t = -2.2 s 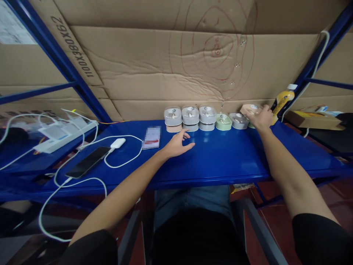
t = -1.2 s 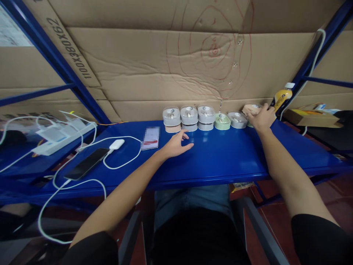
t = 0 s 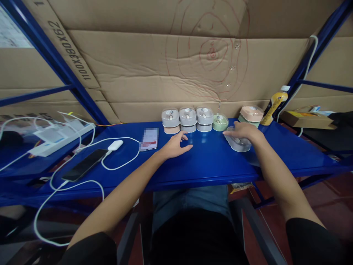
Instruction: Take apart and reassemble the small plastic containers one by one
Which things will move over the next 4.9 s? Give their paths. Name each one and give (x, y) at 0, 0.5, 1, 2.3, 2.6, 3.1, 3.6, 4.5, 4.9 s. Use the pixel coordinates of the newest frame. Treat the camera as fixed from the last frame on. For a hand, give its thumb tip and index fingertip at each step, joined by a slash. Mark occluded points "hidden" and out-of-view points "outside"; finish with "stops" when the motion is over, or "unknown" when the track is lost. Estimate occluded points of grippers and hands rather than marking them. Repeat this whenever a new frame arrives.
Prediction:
grey plastic container: (238, 142) (199, 148) (196, 146) (192, 139) (194, 145) (198, 145) (199, 148) (215, 143) (225, 134)
clear plastic lid: (238, 139) (199, 144) (211, 132) (217, 134) (216, 133) (211, 132) (200, 143) (215, 140) (224, 131)
left hand: (192, 147)/(190, 134) (196, 158)/(194, 130) (196, 155)/(195, 135) (190, 142)/(188, 142) (193, 155)/(193, 142) (196, 156)/(195, 131) (197, 161)/(192, 127) (196, 155)/(192, 130) (195, 151)/(192, 132)
right hand: (221, 134)/(232, 129) (201, 157)/(197, 133) (210, 142)/(207, 127) (213, 142)/(212, 132) (212, 142)/(212, 131) (211, 143)/(208, 126) (204, 156)/(196, 137) (218, 154)/(213, 133) unknown

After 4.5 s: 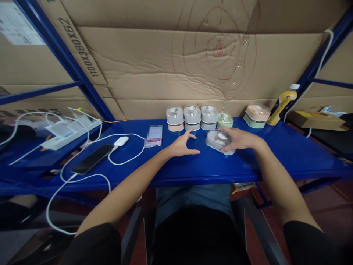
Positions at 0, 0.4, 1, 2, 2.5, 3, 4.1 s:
grey plastic container: (220, 142) (230, 132) (241, 122) stops
clear plastic lid: (219, 138) (229, 130) (241, 119) stops
green plastic container: (224, 121) (224, 121) (224, 121) (237, 150) (222, 155) (207, 146) (196, 133)
clear plastic lid: (224, 118) (224, 118) (224, 118) (237, 147) (222, 151) (207, 142) (223, 126)
left hand: (199, 153)/(196, 128) (198, 149)/(196, 130) (198, 148)/(196, 131) (198, 148)/(197, 132) (203, 161)/(203, 134) (202, 158)/(202, 132) (193, 139)/(193, 136)

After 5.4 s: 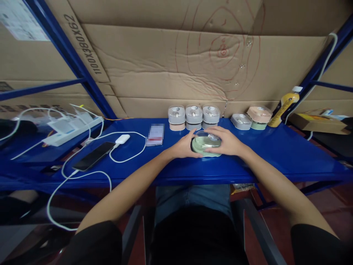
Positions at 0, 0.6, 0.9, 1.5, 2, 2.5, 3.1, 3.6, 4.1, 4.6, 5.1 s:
green plastic container: (205, 148) (204, 147) (205, 145) (229, 133) (233, 123) (244, 115) stops
clear plastic lid: (207, 138) (204, 143) (205, 142) (230, 130) (234, 120) (244, 112) stops
grey plastic container: (211, 115) (211, 115) (211, 115) (211, 115) (211, 115) (211, 115) (211, 115) (211, 115) (216, 115) (201, 134) (203, 142)
clear plastic lid: (211, 110) (211, 110) (211, 110) (211, 110) (211, 110) (211, 110) (211, 110) (211, 110) (216, 110) (201, 130) (202, 137)
left hand: (202, 158)/(200, 128) (202, 158)/(201, 130) (199, 154)/(199, 132) (196, 144)/(195, 133) (196, 144)/(195, 133) (195, 144)/(195, 133) (196, 144)/(195, 134) (195, 144)/(195, 135) (196, 143)/(195, 132) (197, 140)/(195, 130) (201, 153)/(197, 128)
right hand: (206, 151)/(202, 132) (201, 155)/(197, 137) (208, 156)/(200, 135) (228, 139)/(232, 124) (231, 129)/(238, 117) (240, 120)/(254, 111) (242, 115)/(248, 119) (215, 127)/(219, 110) (218, 122)/(218, 107) (209, 142)/(202, 125) (202, 149)/(197, 131)

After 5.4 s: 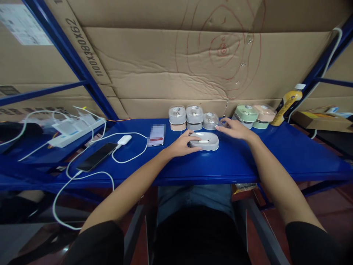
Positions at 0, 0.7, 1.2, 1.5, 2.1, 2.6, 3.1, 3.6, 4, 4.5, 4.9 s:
grey plastic container: (204, 141) (196, 134) (204, 141) (205, 142) (206, 145) (204, 144) (204, 143) (225, 136) (230, 128) (225, 121) (226, 120)
clear plastic lid: (223, 124) (222, 130) (226, 123) (224, 123) (206, 136) (204, 139) (204, 138) (225, 132) (230, 125) (225, 117) (226, 117)
left hand: (201, 150)/(202, 139) (194, 139)/(193, 135) (201, 148)/(202, 138) (201, 151)/(201, 131) (201, 155)/(197, 125) (201, 154)/(199, 126) (200, 152)/(200, 130) (195, 142)/(195, 133) stops
right hand: (214, 128)/(217, 123) (218, 137)/(221, 129) (218, 129)/(222, 123) (216, 130)/(220, 122) (206, 146)/(203, 129) (202, 150)/(199, 133) (204, 149)/(199, 132) (224, 140)/(229, 126) (231, 131)/(238, 123) (224, 128)/(224, 129) (207, 133)/(208, 119)

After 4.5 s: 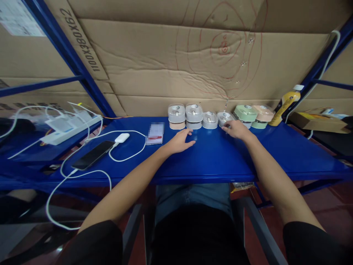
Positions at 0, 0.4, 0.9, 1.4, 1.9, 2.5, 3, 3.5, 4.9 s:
grey plastic container: (210, 121) (208, 120) (210, 136) (201, 142) (202, 140) (201, 138) (196, 130) (203, 143) (201, 140)
clear plastic lid: (210, 116) (208, 116) (209, 132) (200, 137) (218, 128) (219, 130) (219, 133) (219, 132) (200, 137)
left hand: (195, 142)/(194, 133) (195, 142)/(194, 133) (197, 145)/(194, 129) (199, 155)/(198, 126) (200, 148)/(201, 140) (199, 143)/(199, 139) (193, 135)/(193, 133) (200, 153)/(201, 135) (198, 150)/(197, 127)
right hand: (223, 128)/(223, 128) (206, 132)/(208, 118) (203, 139)/(207, 124) (198, 149)/(196, 128) (215, 131)/(220, 127) (215, 137)/(220, 131) (218, 142)/(221, 131) (217, 141)/(220, 131) (206, 152)/(197, 129)

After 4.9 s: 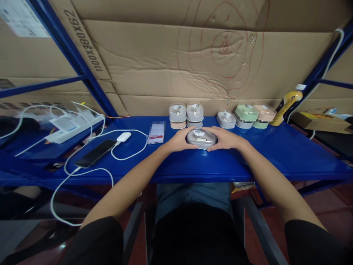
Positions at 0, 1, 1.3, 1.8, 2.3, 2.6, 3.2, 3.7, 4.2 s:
grey plastic container: (201, 140) (226, 113) (228, 113) stops
clear plastic lid: (201, 136) (226, 110) (228, 109) stops
grey plastic container: (195, 113) (195, 113) (197, 112) (199, 114) (206, 135) (202, 138) (201, 140) (203, 139) (200, 131)
clear plastic lid: (195, 108) (195, 108) (197, 107) (199, 110) (207, 132) (202, 134) (200, 135) (214, 122) (217, 120)
left hand: (199, 149)/(198, 127) (194, 129)/(195, 122) (196, 122)/(201, 106) (198, 124)/(205, 113) (198, 145)/(211, 132) (193, 145)/(207, 134) (200, 153)/(197, 123) (200, 147)/(202, 141) (196, 136)/(197, 134)
right hand: (207, 152)/(198, 129) (221, 117)/(234, 109) (221, 116)/(236, 109) (223, 117)/(235, 111) (220, 114)/(221, 114) (203, 147)/(198, 126) (196, 146)/(199, 126) (211, 124)/(214, 126) (216, 120)/(217, 125)

